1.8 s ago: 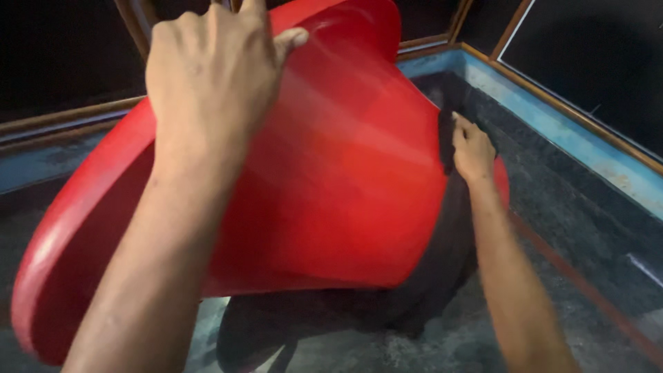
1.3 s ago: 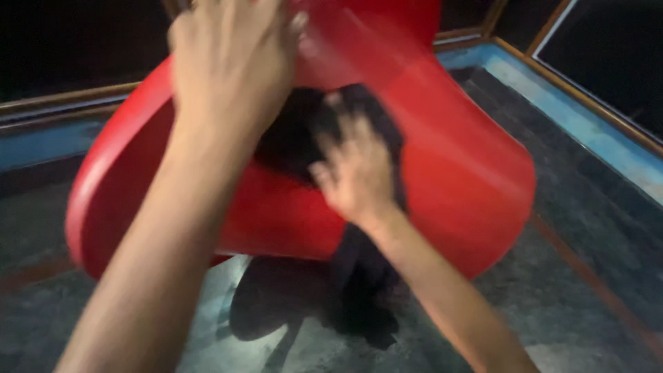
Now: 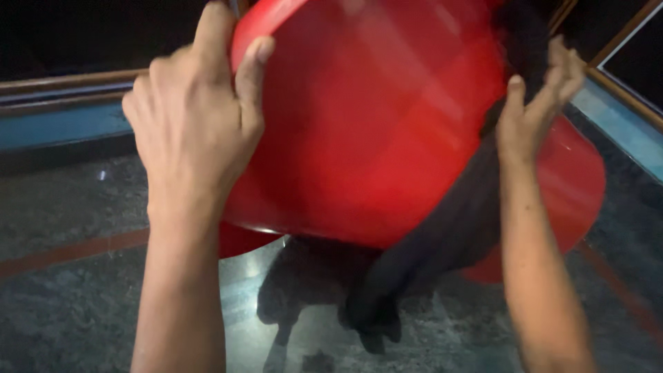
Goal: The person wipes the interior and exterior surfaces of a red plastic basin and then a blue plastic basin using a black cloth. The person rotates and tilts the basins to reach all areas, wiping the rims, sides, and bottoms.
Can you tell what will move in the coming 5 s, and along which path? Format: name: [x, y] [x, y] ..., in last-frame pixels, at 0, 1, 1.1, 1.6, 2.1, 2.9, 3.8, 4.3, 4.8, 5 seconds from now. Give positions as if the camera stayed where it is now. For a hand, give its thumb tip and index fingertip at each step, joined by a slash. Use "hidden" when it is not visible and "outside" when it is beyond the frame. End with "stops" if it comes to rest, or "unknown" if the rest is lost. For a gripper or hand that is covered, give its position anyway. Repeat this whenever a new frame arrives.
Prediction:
red plastic basin: [378, 130] [432, 99] [433, 92] [438, 97] [464, 88] [391, 93] [409, 105] [431, 88] [408, 85] [438, 91]
black cloth: [466, 202] [369, 185] [307, 239] [464, 179] [409, 159] [434, 197] [461, 208] [365, 153] [445, 147] [367, 164]
left hand: [268, 40]/[225, 19] [241, 110]/[213, 91] [252, 111]/[223, 92] [261, 123]/[233, 101] [344, 95]/[297, 72] [250, 160]/[246, 121] [290, 164]/[275, 112] [299, 178]/[288, 135] [280, 183]/[268, 141] [322, 162]/[301, 116]
right hand: [516, 71]/[531, 52] [334, 105]/[350, 88] [265, 195]/[267, 185] [507, 42]/[524, 11] [407, 98]/[416, 80] [475, 65]/[480, 57] [503, 38]/[487, 63] [337, 117]/[321, 62] [439, 8]/outside [307, 138]/[314, 81]

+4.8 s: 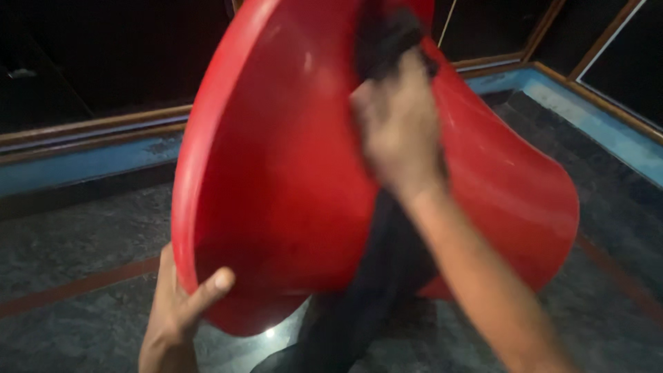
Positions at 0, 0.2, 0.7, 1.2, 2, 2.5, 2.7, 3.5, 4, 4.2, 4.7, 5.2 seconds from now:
red plastic basin: [352, 166] [377, 172] [396, 153] [328, 177] [348, 176] [378, 163] [379, 156] [381, 194] [386, 201] [376, 200] [379, 196] [370, 187]
black cloth: [394, 218] [320, 243] [403, 228] [389, 258] [376, 245] [431, 243] [386, 213] [463, 289] [394, 241] [407, 244] [429, 283] [361, 260]
left hand: [231, 279]/[229, 225] [273, 252]/[256, 201] [315, 272]/[314, 250] [254, 259]/[247, 238] [290, 234]/[272, 217] [333, 283]/[321, 250] [331, 263]/[321, 242] [326, 248]/[307, 198] [330, 250]/[307, 204] [327, 246]/[301, 203] [321, 237]/[306, 208] [310, 244]/[293, 216]
right hand: [367, 104]/[371, 87] [262, 224]/[262, 175] [424, 127]/[427, 120] [401, 145]/[403, 116] [370, 152]/[375, 112] [424, 162]/[444, 139] [345, 183]/[350, 151] [474, 152]/[480, 146] [353, 101]/[359, 64] [369, 94]/[377, 70] [433, 212]/[438, 183] [318, 242]/[320, 204]

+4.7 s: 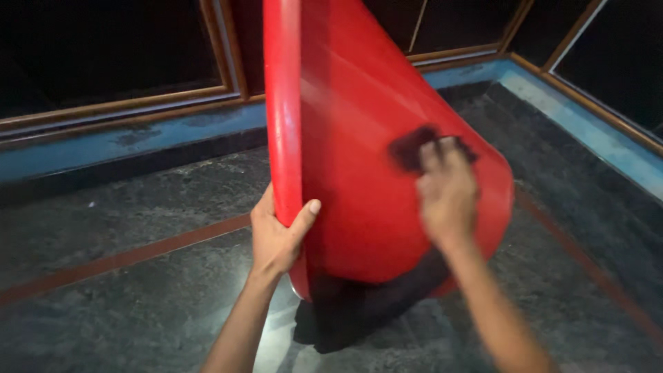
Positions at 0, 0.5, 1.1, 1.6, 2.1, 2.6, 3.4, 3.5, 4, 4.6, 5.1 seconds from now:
red plastic basin: [373, 161] [364, 153] [381, 153] [374, 147] [401, 190] [418, 185] [409, 188] [403, 183] [408, 188] [412, 191] [403, 186]
black cloth: [420, 249] [355, 225] [375, 189] [476, 245] [454, 228] [424, 275] [417, 287] [437, 256] [388, 305] [442, 271] [447, 208]
left hand: [316, 201]/[301, 174] [306, 208]/[288, 182] [325, 219]/[309, 196] [328, 258]/[320, 240] [354, 211]/[334, 195] [354, 168]/[345, 165] [353, 178]/[341, 172] [353, 177]/[339, 176] [351, 175]/[338, 174] [356, 170]/[343, 172] [348, 175]/[336, 168]
right hand: [424, 181]/[429, 153] [313, 209]/[314, 171] [312, 140]/[313, 101] [473, 143]/[479, 127] [404, 87]/[416, 32] [362, 250]/[352, 237] [365, 288]/[347, 268] [391, 226]/[386, 197] [341, 294]/[325, 276] [375, 271]/[365, 238] [390, 77]/[399, 39]

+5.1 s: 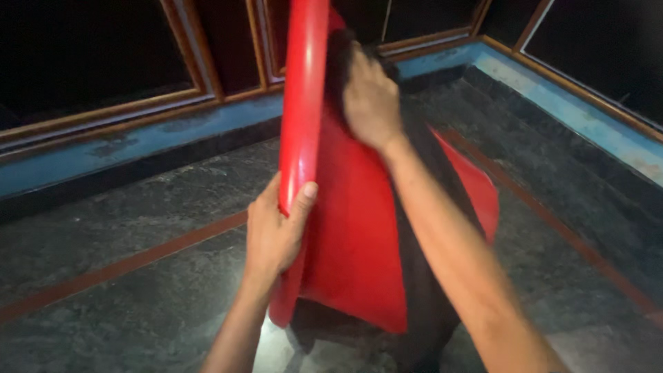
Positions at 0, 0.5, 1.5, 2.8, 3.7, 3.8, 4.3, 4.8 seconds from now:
red plastic basin: [368, 186] [375, 181] [382, 179] [415, 189] [401, 179] [402, 183] [409, 176] [392, 186]
black cloth: [414, 202] [370, 259] [482, 265] [462, 279] [499, 250] [488, 254] [481, 269] [478, 285]
left hand: [313, 181]/[303, 174] [317, 206]/[304, 192] [386, 221]/[368, 218] [416, 222]/[387, 228] [413, 249]/[395, 237] [413, 251]/[398, 240] [405, 290]/[394, 249] [431, 283]/[395, 256]
right hand: [349, 80]/[354, 42] [318, 264]/[318, 240] [454, 183]/[457, 145] [448, 285]/[447, 255] [419, 131]/[421, 114] [387, 215]/[404, 184] [471, 203]/[479, 166] [413, 238]/[427, 220]

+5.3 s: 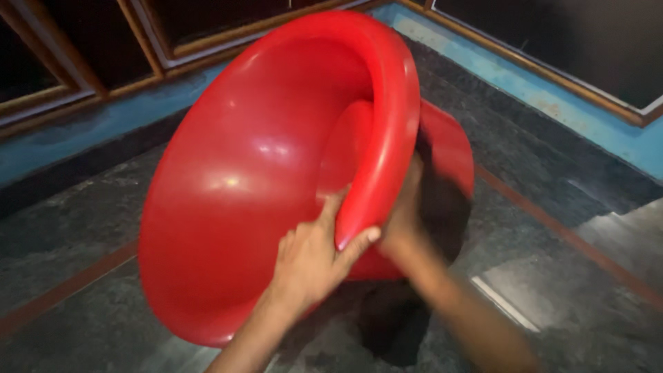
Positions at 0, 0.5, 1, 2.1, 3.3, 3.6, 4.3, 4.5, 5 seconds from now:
red plastic basin: [306, 176] [312, 180] [319, 183] [341, 159] [371, 105] [350, 91] stops
black cloth: [430, 233] [429, 233] [395, 271] [440, 203] [380, 269] [375, 273] [248, 248] [152, 240] hidden
left hand: [375, 234]/[340, 188] [383, 213]/[343, 171] [388, 228]/[350, 180] [367, 294]/[369, 234] [279, 230]/[300, 193] [282, 227]/[303, 193] [221, 199]/[215, 187] [94, 123]/[91, 135] unknown
right hand: [362, 187]/[373, 180] [439, 149]/[437, 119] [373, 238]/[382, 205] [428, 265]/[414, 204] [321, 230]/[326, 205] [342, 220]/[340, 207] [276, 204]/[264, 167] [200, 216]/[189, 128] unknown

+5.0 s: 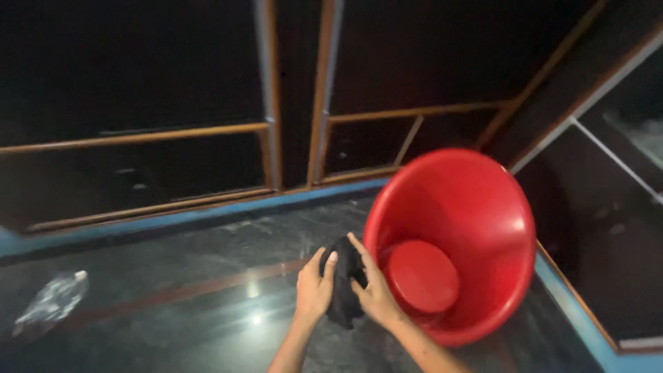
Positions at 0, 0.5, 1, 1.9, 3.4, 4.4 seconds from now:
black cloth: [343, 278] [195, 257] [113, 213] outside [104, 298] [172, 315]
blue plastic basin: hidden outside outside outside outside [4, 316]
left hand: [333, 254]/[331, 251] [150, 217]/[154, 213] [86, 187]/[88, 190] outside outside outside
right hand: [352, 282]/[353, 235] [201, 225]/[190, 214] [92, 190]/[79, 174] outside [86, 296]/[80, 296] [160, 311]/[150, 322]

